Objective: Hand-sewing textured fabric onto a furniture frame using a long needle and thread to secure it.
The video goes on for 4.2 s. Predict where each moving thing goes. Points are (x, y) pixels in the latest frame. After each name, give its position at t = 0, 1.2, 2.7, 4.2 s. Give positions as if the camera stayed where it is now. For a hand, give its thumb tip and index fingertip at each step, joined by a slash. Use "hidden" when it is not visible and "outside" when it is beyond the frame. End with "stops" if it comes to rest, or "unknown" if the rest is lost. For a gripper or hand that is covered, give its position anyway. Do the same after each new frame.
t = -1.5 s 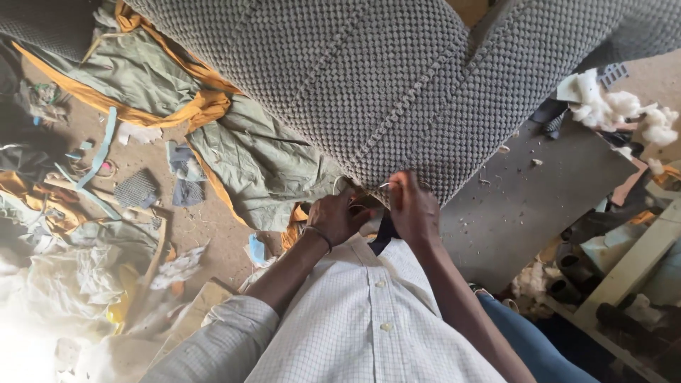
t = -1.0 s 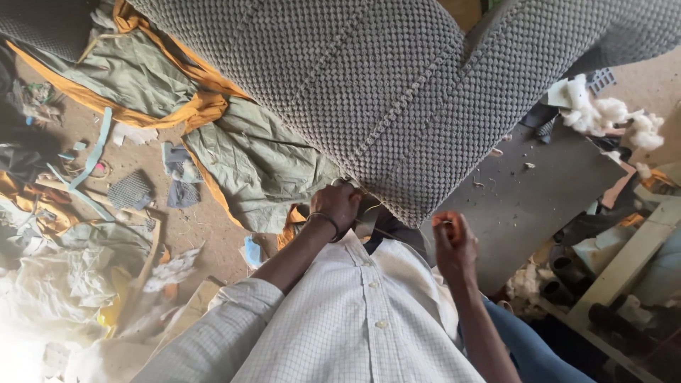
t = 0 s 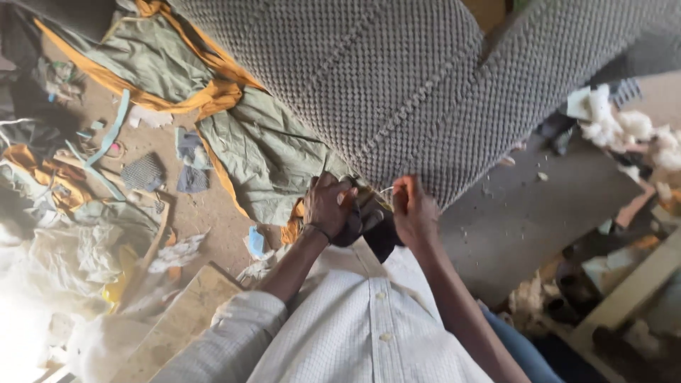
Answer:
left hand: (356, 190)/(346, 193) (327, 208)/(322, 223) (361, 190)/(367, 186) (358, 188)/(361, 188)
right hand: (398, 189)/(397, 185) (385, 182)/(385, 180) (388, 179)/(397, 176) (391, 190)/(396, 189)

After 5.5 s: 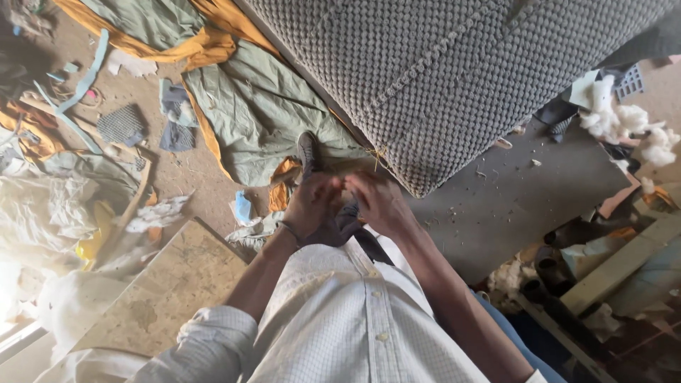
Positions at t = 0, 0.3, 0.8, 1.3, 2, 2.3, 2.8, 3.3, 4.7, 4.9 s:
long metal sewing needle: hidden hidden hidden (372, 143) (358, 143) (351, 143) (337, 143) (369, 138) hidden hidden
thin yellowish sewing thread: (375, 160) (383, 194) (384, 188) (381, 166) (374, 160) (373, 151) (365, 150) (368, 144) (405, 156) (414, 157)
left hand: (335, 181)/(341, 187) (375, 161)/(378, 161) (374, 149)/(356, 178) (371, 161)/(365, 176) (374, 166)/(371, 166) (366, 146)/(365, 148) (361, 150)/(360, 150) (364, 146)/(361, 148) (346, 134)/(350, 142) (348, 126)/(349, 139)
right hand: (353, 187)/(344, 184) (395, 215)/(384, 221) (433, 270)/(428, 272) (448, 250)/(450, 249) (378, 147)/(387, 142) (379, 161)/(385, 150) (386, 147)/(388, 146) (371, 145)/(376, 142) (448, 132)/(445, 133) (477, 132)/(471, 136)

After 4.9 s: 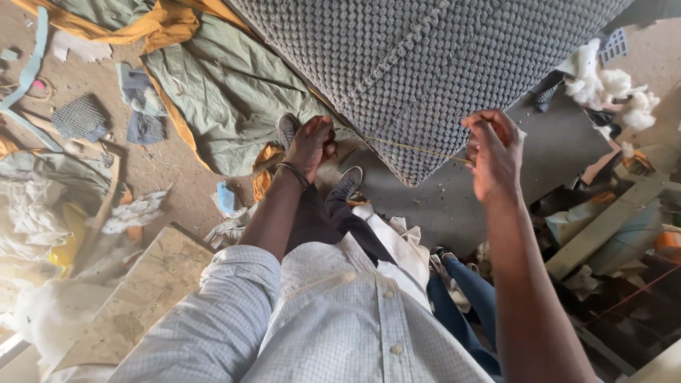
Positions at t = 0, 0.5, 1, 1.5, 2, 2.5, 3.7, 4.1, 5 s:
long metal sewing needle: hidden hidden (601, 108) (617, 106) (581, 108) (553, 109) (483, 145) (429, 128) (397, 125)
thin yellowish sewing thread: (404, 147) (422, 157) (443, 137) (448, 128) (453, 132) (437, 140) (427, 135) (398, 134) (381, 132)
left hand: (329, 115)/(331, 128) (346, 127)/(328, 135) (356, 129)/(324, 140) (358, 129)/(330, 150) (355, 135)/(332, 143) (346, 131)/(341, 125) (367, 138)/(366, 144) stops
right hand: (473, 119)/(467, 123) (527, 149)/(520, 152) (598, 116)/(591, 116) (623, 90)/(614, 94) (651, 83)/(645, 81) (546, 103)/(530, 92) (487, 134)/(490, 128) (444, 128)/(436, 122) (418, 120)/(421, 126)

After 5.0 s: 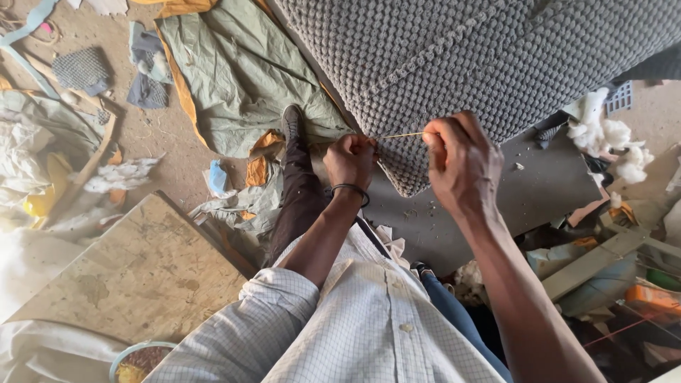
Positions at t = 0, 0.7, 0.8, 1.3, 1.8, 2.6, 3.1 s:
long metal sewing needle: (408, 134) (383, 209) (375, 220) (352, 236) hidden hidden hidden
thin yellowish sewing thread: (389, 138) (372, 191) (370, 199) (362, 191) (382, 205) (469, 195) (330, 157)
left hand: (370, 146)/(370, 145) (370, 150)/(371, 146) (366, 148)/(368, 144) (367, 151)/(368, 144) (352, 155)/(353, 159) (330, 147)/(320, 158) (283, 141)/(276, 146)
right hand: (429, 133)/(430, 139) (375, 225)/(374, 230) (368, 237)/(367, 240) (349, 257)/(353, 259) (411, 219)/(397, 211) outside/(662, 203) (630, 166)/(640, 167)

